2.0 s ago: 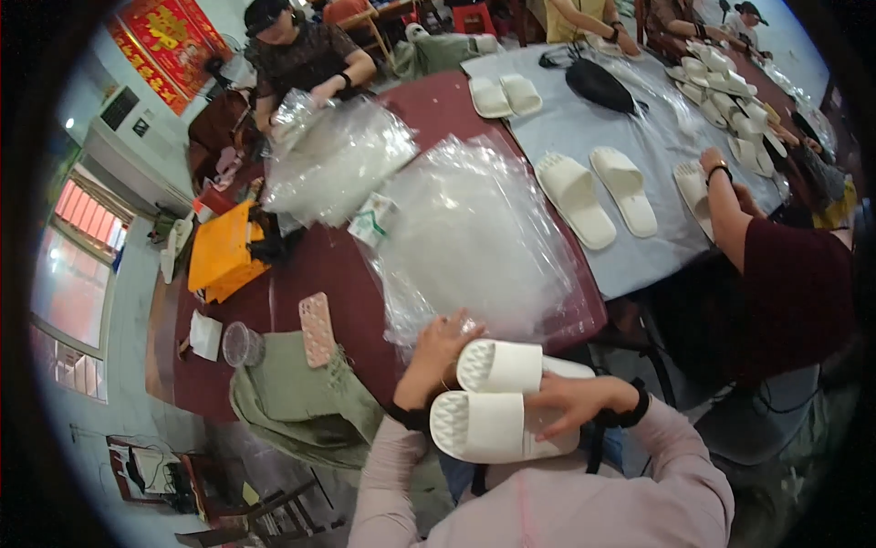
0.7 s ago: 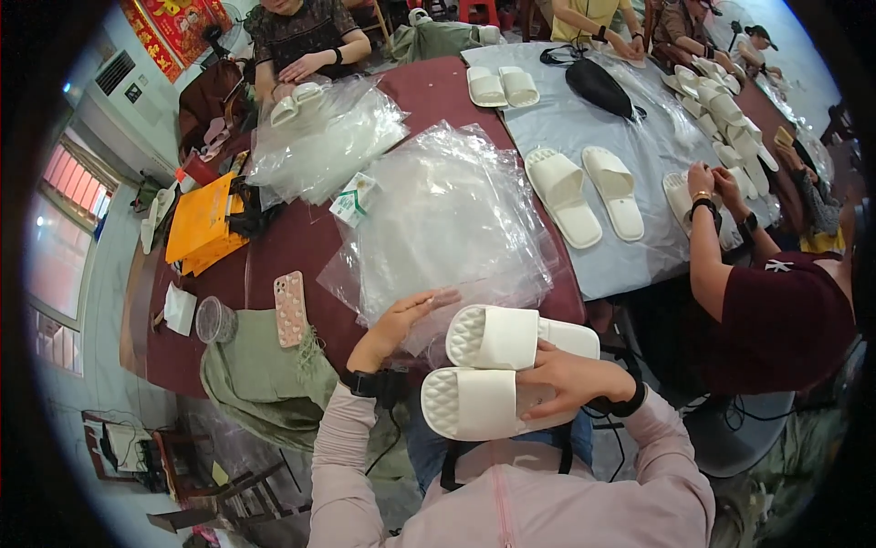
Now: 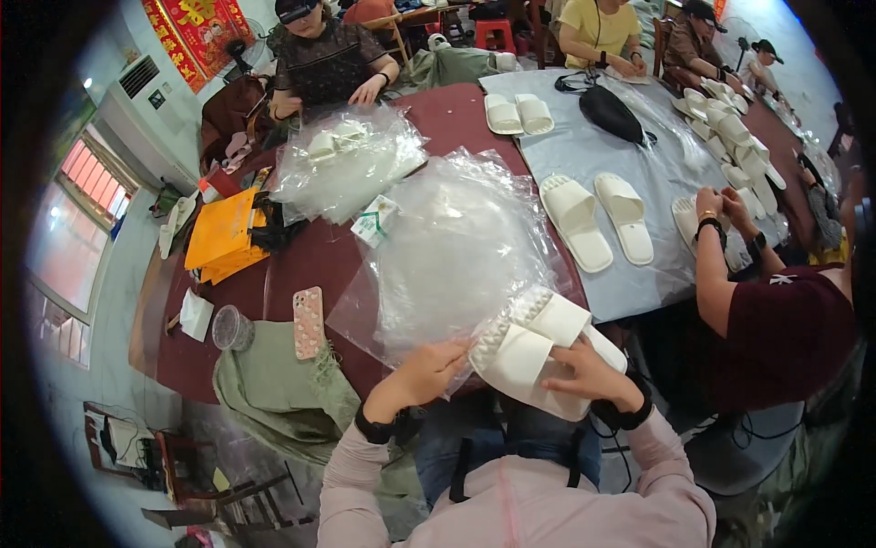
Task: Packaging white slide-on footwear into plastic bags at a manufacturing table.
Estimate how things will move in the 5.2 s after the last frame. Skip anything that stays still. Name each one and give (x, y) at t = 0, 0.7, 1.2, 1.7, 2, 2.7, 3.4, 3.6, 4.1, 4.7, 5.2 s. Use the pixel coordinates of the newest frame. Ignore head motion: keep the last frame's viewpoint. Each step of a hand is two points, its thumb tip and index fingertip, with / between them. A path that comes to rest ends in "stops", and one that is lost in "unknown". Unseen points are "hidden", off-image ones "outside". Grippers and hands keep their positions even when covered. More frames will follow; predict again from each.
pair of white slides: (545, 352) (548, 347) (535, 320) (464, 331) (439, 359) (342, 438) (255, 442) (292, 455) (327, 426) hidden hidden
clear plastic bag: (441, 281) (480, 277) (508, 284) (467, 324) (470, 372) (359, 425) (259, 441) (291, 449) (321, 426) hidden hidden
left hand: (466, 359)/(474, 341) (502, 370)/(524, 337) (523, 409)/(554, 385) (459, 394)/(451, 366) (491, 436)/(500, 424) (429, 469)/(422, 450) (263, 478)/(256, 460) (281, 482)/(275, 466) (300, 442)/(299, 421) (367, 447)/(361, 441) (381, 427)/(379, 415)
right hand: (544, 390)/(537, 356) (526, 382)/(524, 364) (514, 362)/(517, 329) (467, 371)/(469, 333) (457, 408)/(442, 381) (391, 483)/(339, 456) (451, 320)/(445, 281) (468, 331)/(467, 294) (473, 333)/(472, 297) (464, 341)/(464, 306) (470, 333)/(477, 298)

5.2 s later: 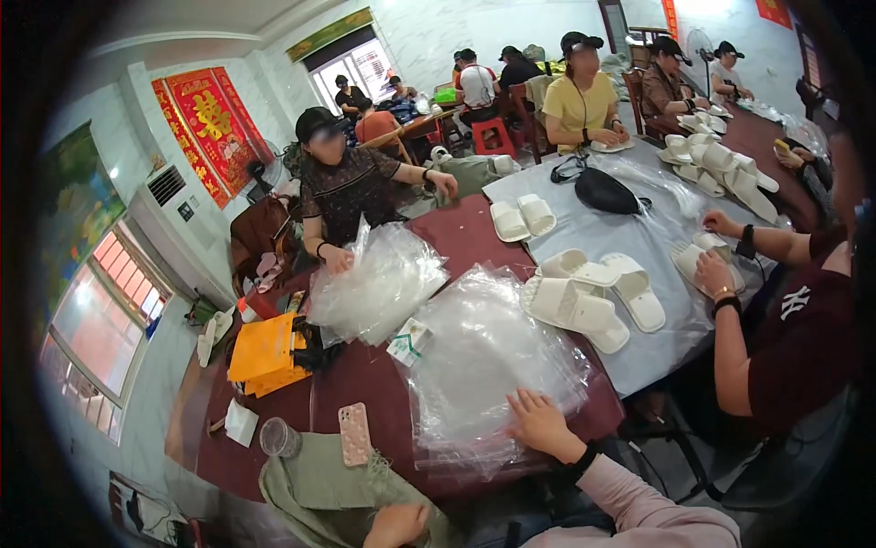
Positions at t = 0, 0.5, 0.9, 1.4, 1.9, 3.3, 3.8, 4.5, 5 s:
pair of white slides: (571, 290) (571, 290) (571, 290) (571, 290) (569, 295) (594, 300) (549, 327) (516, 388) (512, 392)
left hand: (431, 520)/(428, 510) (528, 430)/(521, 403) (542, 430)/(534, 405) (545, 431)/(542, 405) (547, 428)/(541, 404) (549, 427)/(544, 402) (548, 428)/(543, 404) (513, 431)/(510, 425) (481, 423)/(493, 419)
right hand: (509, 429)/(512, 397) (530, 428)/(527, 398) (549, 407)/(544, 376) (568, 356)/(569, 325) (584, 307)/(605, 271) (631, 284)/(638, 274) (631, 309)/(645, 294) (567, 408)/(571, 395) (507, 419)/(501, 405)

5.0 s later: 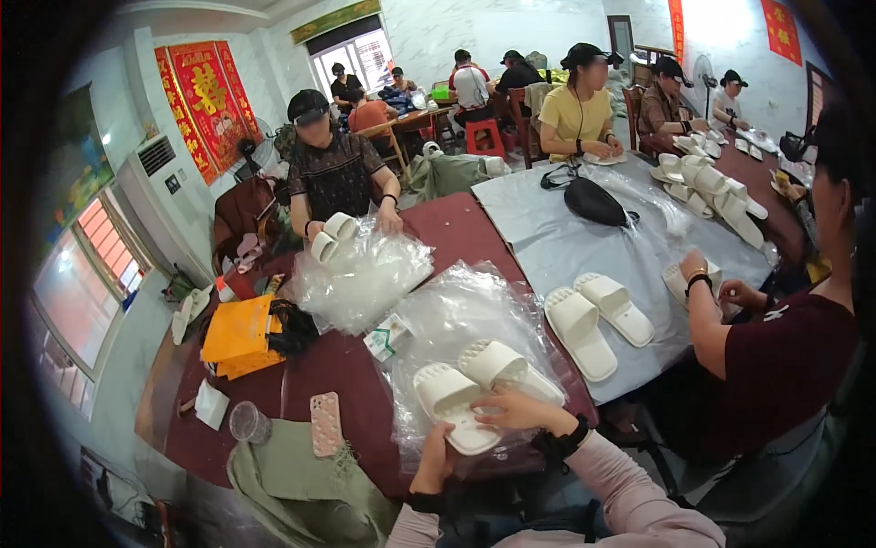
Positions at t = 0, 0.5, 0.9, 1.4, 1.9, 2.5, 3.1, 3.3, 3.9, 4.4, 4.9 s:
pair of white slides: (483, 393) (481, 397) (506, 435) (501, 440) (499, 474) (528, 432) (525, 415) (526, 411) (506, 397) (483, 393) (469, 393)
clear plastic bag: hidden hidden (472, 350) (472, 350) (471, 354) (471, 363) (471, 363) (477, 362) (499, 383) (482, 393) (474, 401)
left hand: (451, 422)/(463, 419) (449, 428)/(461, 430) (447, 430)/(446, 416) (467, 442)/(468, 417) (458, 418)/(461, 410) (456, 402)/(461, 388) (471, 398)/(477, 378) (479, 406)/(488, 385) (525, 490)/(511, 458) (485, 491)/(482, 461) (422, 437)/(418, 413)
right hand: (478, 420)/(472, 405) (461, 414)/(473, 397) (514, 464)/(501, 438) (508, 458)/(498, 437) (516, 493)/(493, 471) (511, 457)/(515, 443) (498, 435)/(500, 426) (503, 434)/(505, 425) (491, 423)/(495, 399) (478, 412)/(469, 396) (518, 479)/(511, 461)

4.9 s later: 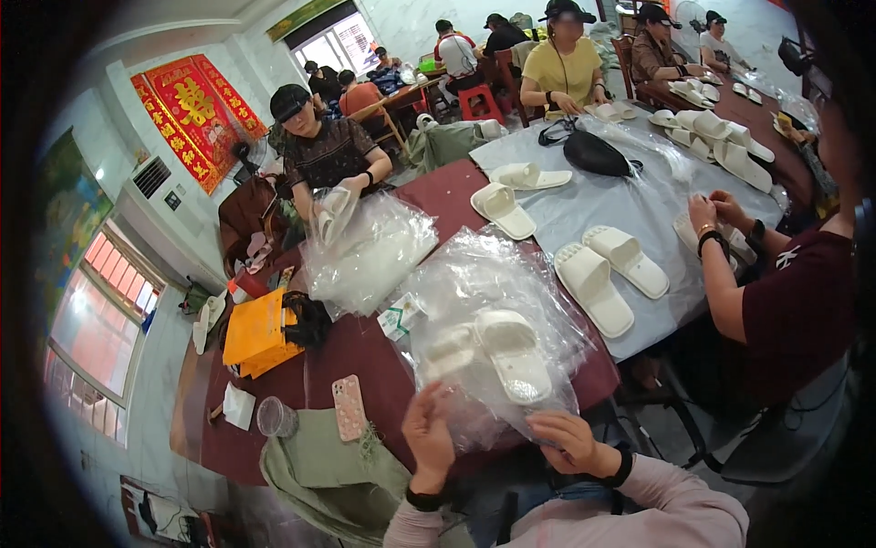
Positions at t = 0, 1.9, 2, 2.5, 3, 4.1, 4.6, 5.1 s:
pair of white slides: (486, 359) (380, 509) hidden hidden hidden hidden hidden hidden
pair of white slides: (610, 277) (610, 277) (610, 277) (610, 277) (610, 277) (614, 274) (627, 287) (501, 411)
clear plastic bag: (490, 367) (376, 506) hidden hidden hidden hidden hidden hidden
left hand: (444, 408)/(438, 384) (340, 492)/(338, 489) (358, 497)/(347, 490) (435, 518)/(434, 517) (400, 511)/(396, 517) (525, 401)/(517, 377) (524, 401)/(516, 378) (501, 393)/(495, 372)
right hand: (542, 445)/(534, 426) (506, 418)/(504, 381) (506, 419)/(505, 382) unknown

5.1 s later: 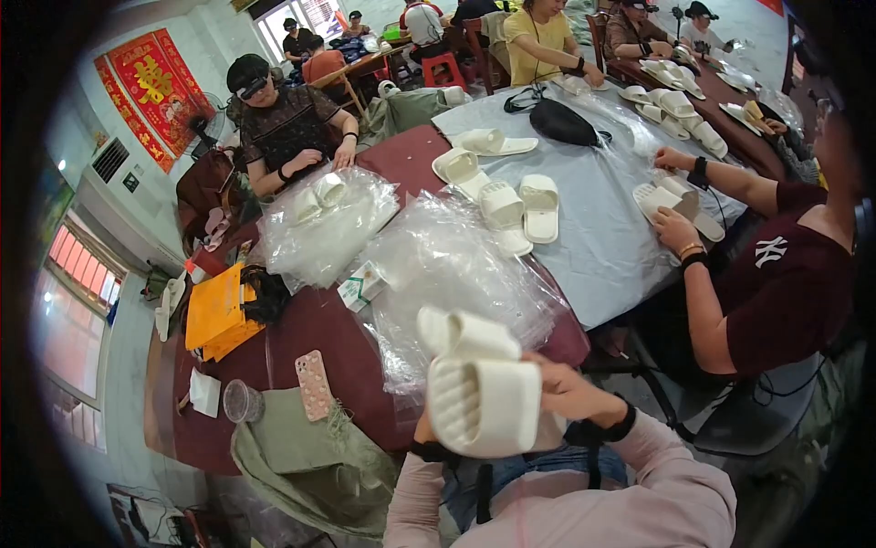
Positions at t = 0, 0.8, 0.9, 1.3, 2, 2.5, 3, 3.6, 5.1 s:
pair of white slides: (482, 384) (527, 387) (535, 379) (527, 399) (525, 386) (559, 343) (567, 322) (557, 331) (420, 337)
clear plastic bag: (454, 281) (451, 296) (455, 296) (456, 292) (463, 290) (473, 294) (488, 293) (505, 287) (463, 368)
left hand: (468, 362)/(461, 340) (464, 376)/(444, 329) (466, 377)/(446, 329) (458, 348)/(463, 324) (454, 326)/(460, 311) (505, 349)/(516, 309) (517, 365)/(547, 324) (477, 368)/(505, 313) (465, 419)/(463, 394)
right hand: (528, 400)/(504, 376) (543, 405)/(523, 386) (551, 394)/(533, 375) (555, 413)/(533, 397) (554, 405)/(531, 387) (558, 380)/(544, 360) (566, 368)/(558, 345) (557, 365)/(559, 348) (431, 385)/(429, 362)

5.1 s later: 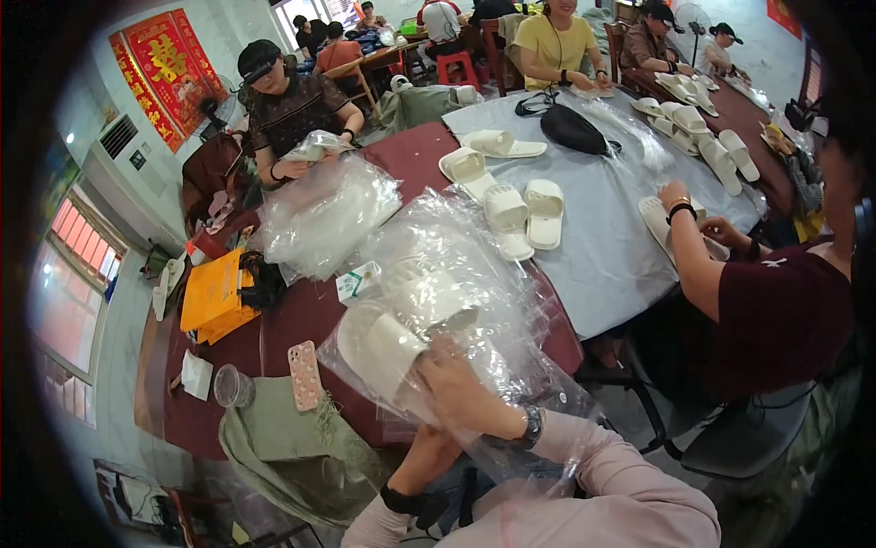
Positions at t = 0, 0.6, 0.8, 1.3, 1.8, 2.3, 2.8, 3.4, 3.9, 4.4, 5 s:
pair of white slides: (411, 336) (301, 412) (277, 433) (298, 515) (340, 483) (338, 470) stops
clear plastic bag: (452, 370) (325, 403) (279, 394) (298, 500) (339, 479) (338, 470) stops
small white and green box: (359, 282) (359, 282) (359, 282) (359, 282) (359, 282) (359, 282) (359, 282) (359, 282) (364, 279) (364, 254) (402, 262)
left hand: (451, 421)/(451, 395) (283, 449)/(288, 437) (246, 474)/(251, 469) (244, 513)/(243, 505) (298, 461)/(303, 459) (395, 452)/(389, 455) (462, 365)/(451, 334) (465, 355)/(454, 322) (369, 292)/(360, 263) (383, 265)/(352, 253) (405, 283)/(394, 259)
right hand: (419, 384)/(419, 361) (464, 388)/(443, 360) (484, 370)/(471, 337) unknown

